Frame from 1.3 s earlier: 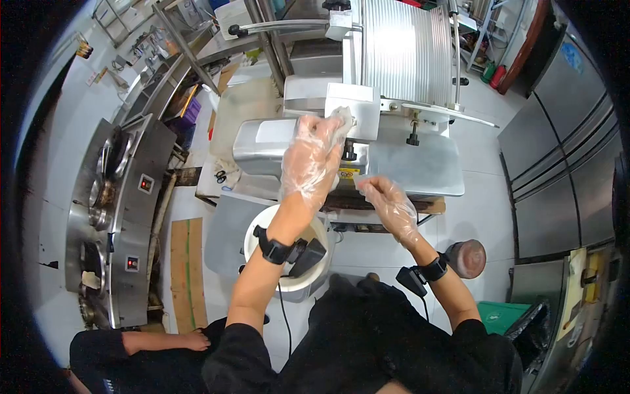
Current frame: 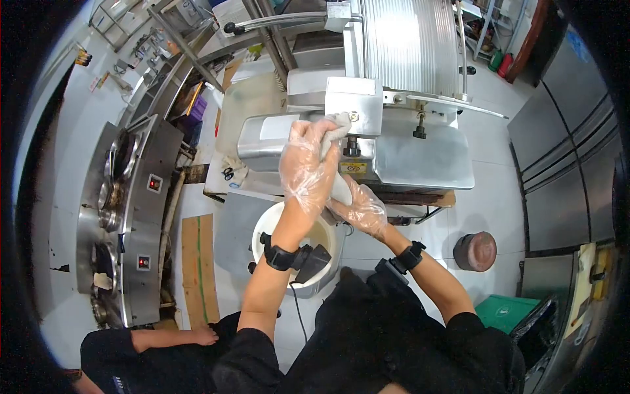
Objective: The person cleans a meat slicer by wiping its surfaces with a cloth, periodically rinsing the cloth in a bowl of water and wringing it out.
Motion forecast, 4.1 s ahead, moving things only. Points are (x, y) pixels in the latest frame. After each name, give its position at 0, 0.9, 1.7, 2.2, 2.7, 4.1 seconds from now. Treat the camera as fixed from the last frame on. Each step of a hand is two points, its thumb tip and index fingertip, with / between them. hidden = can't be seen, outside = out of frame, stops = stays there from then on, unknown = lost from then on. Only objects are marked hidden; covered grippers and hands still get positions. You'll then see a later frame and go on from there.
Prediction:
grey-white cleaning cloth: (336, 163) (339, 162) (338, 152) (337, 151) (341, 153) (368, 216)
left hand: (335, 138)/(333, 124) (334, 126)/(326, 113) (351, 79)/(341, 77) (347, 88)/(337, 74) (349, 81)/(340, 71) (350, 183)/(339, 179)
right hand: (327, 201)/(334, 182) (335, 191)/(339, 174) (330, 181)/(342, 172) (334, 183)/(342, 170) (340, 183)/(349, 170) (387, 228)/(388, 213)

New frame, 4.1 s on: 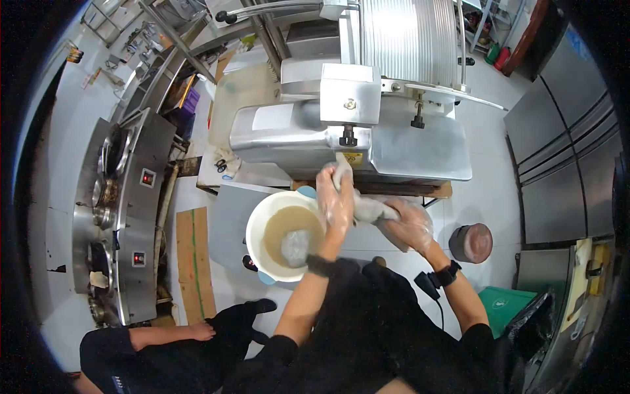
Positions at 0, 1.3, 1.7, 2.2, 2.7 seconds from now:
grey-white cleaning cloth: (364, 207) (354, 182) (375, 186) stops
left hand: (346, 173)/(334, 169) (336, 147)/(329, 134) (355, 148)/(347, 150) (350, 150)/(341, 149) (349, 148)/(340, 146)
right hand: (384, 219)/(385, 204) (364, 193)/(369, 187) (385, 197)/(392, 190) (386, 195)/(392, 188) (387, 201)/(392, 193)

